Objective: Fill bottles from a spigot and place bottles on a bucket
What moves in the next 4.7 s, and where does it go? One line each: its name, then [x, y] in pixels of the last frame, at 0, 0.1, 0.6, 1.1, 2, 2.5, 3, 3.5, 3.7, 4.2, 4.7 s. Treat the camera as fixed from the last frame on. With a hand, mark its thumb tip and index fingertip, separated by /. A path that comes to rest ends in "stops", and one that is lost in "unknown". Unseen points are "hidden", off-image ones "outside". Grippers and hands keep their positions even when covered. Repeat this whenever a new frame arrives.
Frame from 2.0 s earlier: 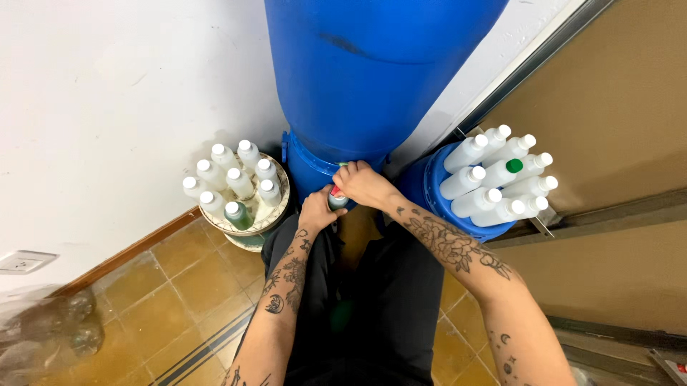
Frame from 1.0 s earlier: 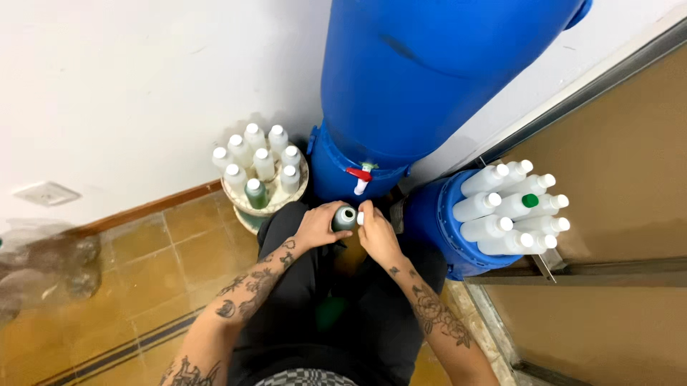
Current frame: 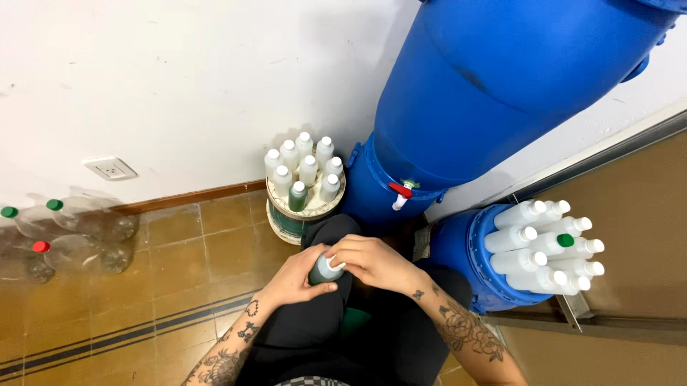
translucent plastic bottle: [324, 271] [323, 273] [327, 263] [316, 255] [313, 249] [314, 228] [318, 199] stops
white bottle cap: [336, 264] [338, 265] [340, 256] [325, 249] [321, 247] [322, 224] [321, 206] [320, 189] stops
translucent plastic bottle: [330, 188] [330, 188] [330, 188] [330, 188] [330, 188] [330, 188] [330, 188] [330, 188] [334, 188] [361, 216] [405, 276]
white bottle cap: [333, 179] [333, 179] [333, 179] [333, 179] [333, 179] [333, 179] [333, 179] [351, 192] [359, 198] [384, 215] [428, 272]
left hand: [338, 287]/[335, 255] [337, 289]/[334, 256] [339, 282]/[337, 247] [335, 275]/[329, 237] [325, 264]/[322, 235] [323, 241]/[315, 211] [316, 272]/[315, 256] [319, 271]/[319, 257] [320, 272]/[318, 259] [358, 255]/[347, 215] [406, 296]/[411, 266]
right hand: [337, 268]/[333, 266] [335, 272]/[333, 266] [343, 240]/[336, 241] [326, 262]/[317, 246] [317, 258]/[321, 241] [320, 232]/[327, 221] [323, 202]/[328, 194] [336, 199]/[326, 179] [345, 197]/[338, 188] [374, 217]/[381, 210] [412, 261]/[425, 272]

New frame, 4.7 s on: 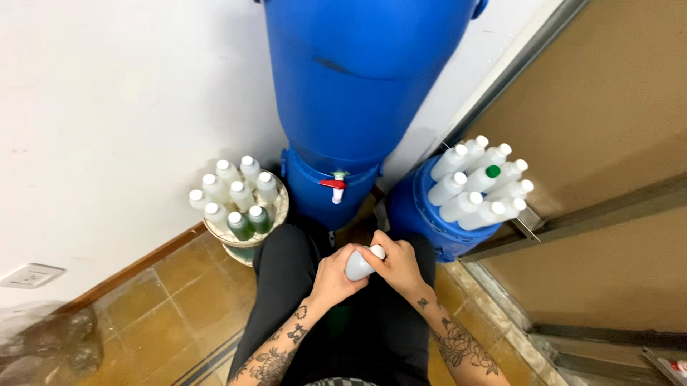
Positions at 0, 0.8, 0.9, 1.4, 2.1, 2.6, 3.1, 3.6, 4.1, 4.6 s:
translucent plastic bottle: [360, 265] [359, 297] [358, 298] [332, 309] [329, 235] [333, 211] [335, 209] stops
white bottle cap: [377, 253] [380, 266] [380, 268] [370, 286] [384, 245] [361, 205] hidden hidden hidden hidden
left hand: [370, 281]/[365, 251] [369, 318]/[378, 298] [365, 314]/[378, 298] [328, 300]/[357, 324] [344, 240]/[331, 222] [345, 227]/[335, 202] [345, 220]/[327, 206] [343, 219]/[328, 207] [343, 220]/[330, 201] [343, 219]/[329, 202]
right hand: [360, 249]/[375, 253] [358, 270]/[372, 267] [361, 274]/[370, 272] [365, 296]/[359, 296] [381, 243]/[374, 253] [350, 206]/[344, 194] [330, 189]/[323, 186] [340, 199]/[333, 195] [384, 229]/[387, 222] [384, 224]/[390, 228]

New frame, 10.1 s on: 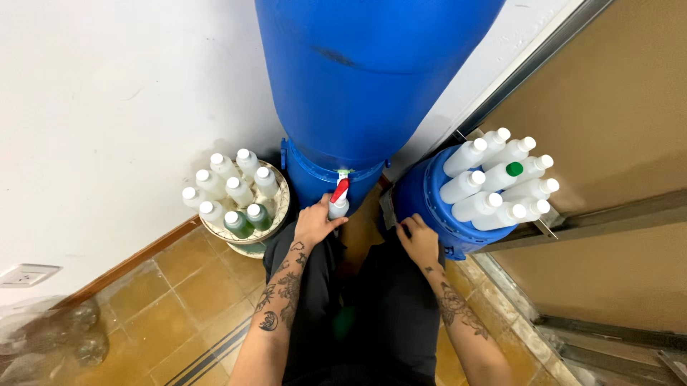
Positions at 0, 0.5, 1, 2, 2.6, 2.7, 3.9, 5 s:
right hand: [397, 224]/[402, 226] [399, 228]/[403, 230] [394, 229]/[400, 232] [390, 229]/[397, 234] [401, 228]/[400, 226] [401, 226]/[398, 224] [398, 230]/[403, 240] [335, 199]/[343, 186]

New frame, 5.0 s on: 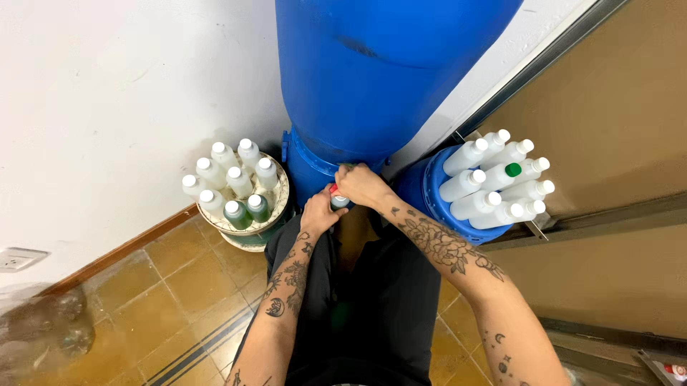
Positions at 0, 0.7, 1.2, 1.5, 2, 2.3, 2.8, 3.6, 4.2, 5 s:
translucent plastic bottle: [339, 200] [335, 202] [319, 211] [296, 224] [272, 233] [258, 234] [244, 225] [287, 186] [274, 193] [273, 193]
white bottle cap: hidden hidden [343, 213] [297, 226] [264, 234] [258, 227] [236, 222] [262, 197] [272, 187] [269, 186]
translucent plastic bottle: [267, 174] [267, 174] [267, 174] [267, 174] [267, 174] [267, 174] [267, 174] [267, 174] [267, 174] [265, 158]
left hand: [345, 211]/[337, 191] [341, 215]/[335, 191] [331, 226]/[320, 197] [310, 240]/[300, 204] [286, 255]/[276, 215] [271, 254]/[259, 214] [262, 243]/[247, 203] [326, 265]/[324, 244] [326, 258]/[327, 247] [331, 257]/[330, 249]
right hand: [336, 191]/[345, 179] [356, 189]/[369, 190] [343, 214]/[334, 209] [307, 223]/[291, 220] [261, 238]/[286, 220] [254, 215]/[282, 209] [250, 234]/[236, 205] [290, 179]/[290, 168] [277, 193]/[277, 183] [274, 162]/[273, 153]

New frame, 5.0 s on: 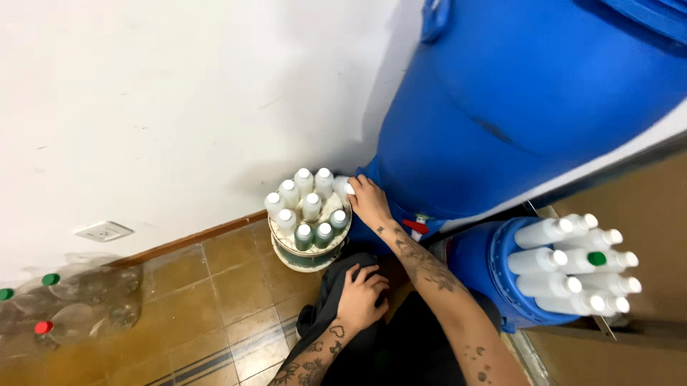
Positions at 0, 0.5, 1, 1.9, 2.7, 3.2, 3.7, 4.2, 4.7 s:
translucent plastic bottle: [342, 189] [414, 284] [434, 315] [394, 341] [393, 245] [397, 245] stops
white bottle cap: [351, 189] [441, 277] [461, 311] [462, 344] hidden hidden hidden hidden hidden
left hand: [387, 298]/[387, 289] [420, 304]/[401, 257] [441, 337]/[434, 300] [395, 321]/[424, 358] [405, 263]/[403, 235] [408, 260]/[401, 233] [407, 257]/[397, 239] [410, 258]/[404, 232] [410, 257]/[403, 232]
right hand: [349, 194]/[351, 186] [430, 280]/[432, 270] [448, 324]/[451, 310] [459, 343]/[451, 352] [449, 294]/[441, 289] [412, 232]/[402, 217] [414, 233]/[409, 236] [431, 237]/[413, 218] [459, 277]/[464, 271]

